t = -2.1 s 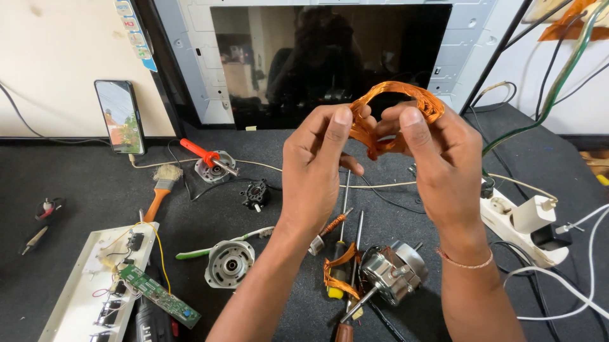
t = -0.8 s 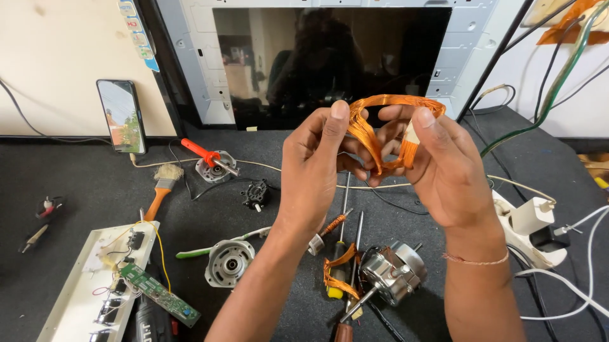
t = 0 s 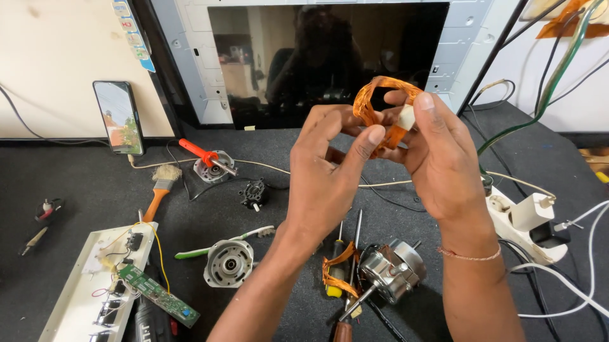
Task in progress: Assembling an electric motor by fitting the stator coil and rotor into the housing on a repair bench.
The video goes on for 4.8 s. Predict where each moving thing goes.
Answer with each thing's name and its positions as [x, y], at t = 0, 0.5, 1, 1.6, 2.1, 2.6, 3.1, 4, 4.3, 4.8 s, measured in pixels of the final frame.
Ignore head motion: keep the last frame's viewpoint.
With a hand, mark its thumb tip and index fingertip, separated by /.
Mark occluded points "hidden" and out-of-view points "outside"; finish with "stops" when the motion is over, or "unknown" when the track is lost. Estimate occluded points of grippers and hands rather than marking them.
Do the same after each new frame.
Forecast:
copper wire coil with white tape: [388, 114] [400, 125] [417, 122] [418, 122] [402, 122] [386, 135] [386, 135] [388, 109] [402, 107] [414, 114]
left hand: [377, 130]/[374, 126] [388, 155]/[394, 142] [393, 156]/[409, 117] [369, 140]/[381, 154] [373, 139]/[391, 147] [356, 120]/[380, 140] [375, 136]/[378, 143] [365, 127]/[373, 115] [383, 143]/[402, 136] [407, 154]/[409, 133]
right hand: [426, 99]/[387, 100] [436, 131]/[380, 84] [448, 101]/[392, 85] [463, 105]/[385, 84] [444, 93]/[387, 93] [414, 107]/[383, 99] [410, 107]/[390, 97] [423, 100]/[392, 86] [446, 97]/[368, 88] [476, 99]/[376, 97]

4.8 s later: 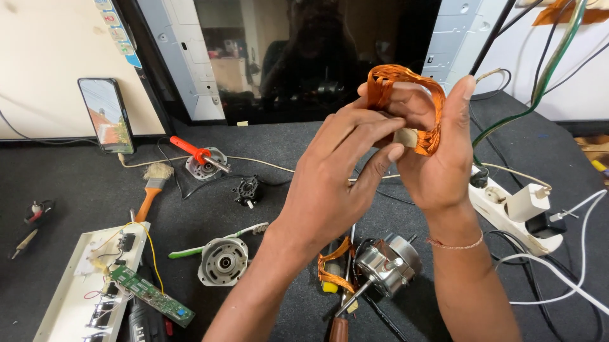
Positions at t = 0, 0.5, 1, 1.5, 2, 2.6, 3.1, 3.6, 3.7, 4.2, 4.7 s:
copper wire coil with white tape: [405, 106] [392, 122] [377, 132] [369, 134] [356, 127] [357, 123] [341, 119] [360, 119] [361, 117] [357, 123] [354, 127]
left hand: [399, 148]/[400, 126] [387, 144]/[400, 140] [401, 150]/[399, 139] [391, 151]/[394, 154] [369, 139]/[375, 147] [355, 119]/[369, 120] [349, 125]/[353, 135] [382, 139]/[389, 140] [378, 138]/[375, 128] [374, 138]/[378, 141] [369, 144]/[367, 147]
right hand: [470, 89]/[367, 89] [467, 104]/[367, 117] [457, 126]/[353, 133] [441, 131]/[348, 127] [406, 117]/[374, 157] [403, 114]/[373, 148] [366, 133]/[334, 113] [408, 120]/[362, 156] [411, 118]/[356, 151] [406, 115]/[349, 147] [387, 109]/[356, 142]

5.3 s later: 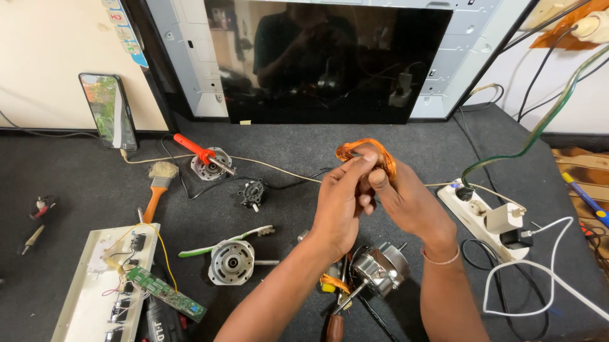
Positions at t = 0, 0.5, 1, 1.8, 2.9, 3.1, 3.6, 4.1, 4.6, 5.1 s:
left hand: [374, 159]/[380, 170] [364, 152]/[365, 164] [371, 151]/[371, 166] [382, 165]/[387, 173] [371, 170]/[373, 162] [374, 167]/[369, 168] [372, 168]/[367, 169] [366, 163]/[369, 163] [359, 154]/[370, 149] [351, 159]/[352, 167]
right hand: [373, 170]/[355, 181] [369, 170]/[348, 171] [384, 149]/[359, 149] [412, 151]/[350, 145] [393, 156]/[369, 183] [387, 156]/[355, 183] [400, 153]/[360, 169] [396, 156]/[342, 154] [375, 167]/[360, 173] [376, 168]/[347, 155]

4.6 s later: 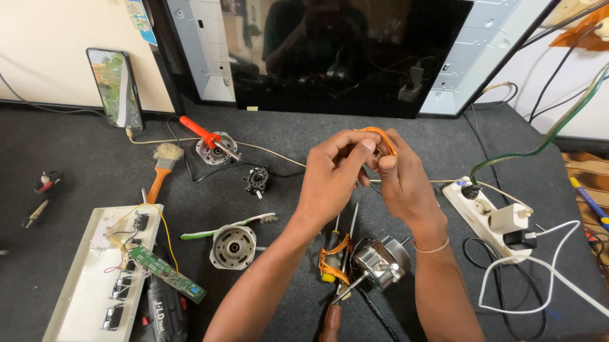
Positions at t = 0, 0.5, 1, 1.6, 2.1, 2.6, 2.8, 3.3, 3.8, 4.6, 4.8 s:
copper wire coil with white tape: [379, 143] [373, 144] [400, 141] [377, 138] [371, 136] [366, 128] [363, 125] [359, 130] [382, 137] [361, 135] [361, 138]
left hand: [370, 143]/[382, 139] [360, 149]/[361, 157] [364, 141]/[363, 140] [359, 134]/[355, 152] [386, 150]/[378, 158] [371, 143]/[373, 144] [367, 140]/[369, 137] [363, 137]/[364, 143] [390, 155]/[373, 183] [374, 151]/[361, 185] [378, 154]/[373, 182]
right hand: [386, 156]/[369, 163] [389, 157]/[357, 144] [466, 136]/[378, 131] [376, 158]/[370, 146] [385, 133]/[378, 136] [375, 146]/[370, 145] [374, 150]/[369, 144] [381, 155]/[373, 147] [393, 134]/[382, 138] [379, 137]/[378, 138] [382, 133]/[381, 148]

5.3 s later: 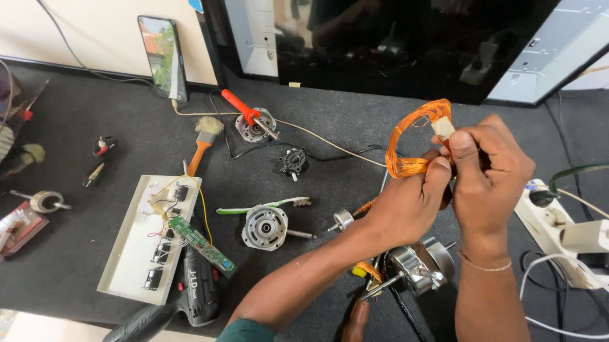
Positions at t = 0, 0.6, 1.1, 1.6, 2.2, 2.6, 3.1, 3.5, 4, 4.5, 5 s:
copper wire coil with white tape: [420, 139] [476, 127] [498, 119] [487, 156] [487, 180] [501, 162] [526, 162] [492, 133] [486, 145] [392, 221] [389, 205]
left hand: [442, 160]/[446, 181] [432, 130]/[436, 150] [426, 148]/[450, 140] [445, 143]/[445, 108] [454, 152]/[452, 136] [460, 149]/[460, 141] [451, 141]/[443, 131] [433, 133]/[415, 137] [441, 151]/[424, 158] [398, 199]/[368, 199] [391, 218]/[368, 190]
right hand: [457, 128]/[445, 149] [483, 122]/[470, 137] [519, 122]/[466, 93] [459, 150]/[443, 127] [465, 145]/[451, 138] [467, 147]/[471, 120] [496, 147]/[546, 100] [459, 156]/[445, 130] [466, 153]/[461, 165] [443, 199]/[450, 173] [469, 208]/[467, 183]

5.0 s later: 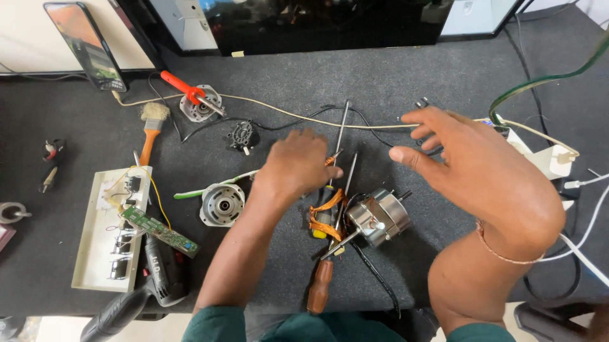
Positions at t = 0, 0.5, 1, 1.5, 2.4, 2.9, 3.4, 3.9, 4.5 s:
copper wire coil with white tape: [329, 162] [304, 174] [259, 194] stops
silver motor end housing with rod: [224, 204] [224, 204] [224, 204] [224, 204] [290, 197] [316, 193] [277, 217] [279, 244] [277, 210]
rotor with copper-colored shaft: hidden hidden hidden [310, 199] [310, 199] [318, 191] [324, 185] [321, 187] [322, 190]
left hand: [345, 176]/[322, 151] [353, 176]/[342, 166] [392, 224]/[392, 197] [315, 187]/[314, 166] [262, 201]/[294, 191] [305, 195]/[328, 203] [265, 211]/[255, 245] [296, 278]/[275, 213] [290, 213]/[276, 188]
right hand: [397, 151]/[401, 126] [418, 156]/[418, 121] [414, 153]/[414, 120] [398, 159]/[397, 124] [351, 221]/[323, 150] [324, 193]/[307, 156] [324, 199]/[328, 174] [315, 199]/[314, 175] [305, 189]/[318, 179]

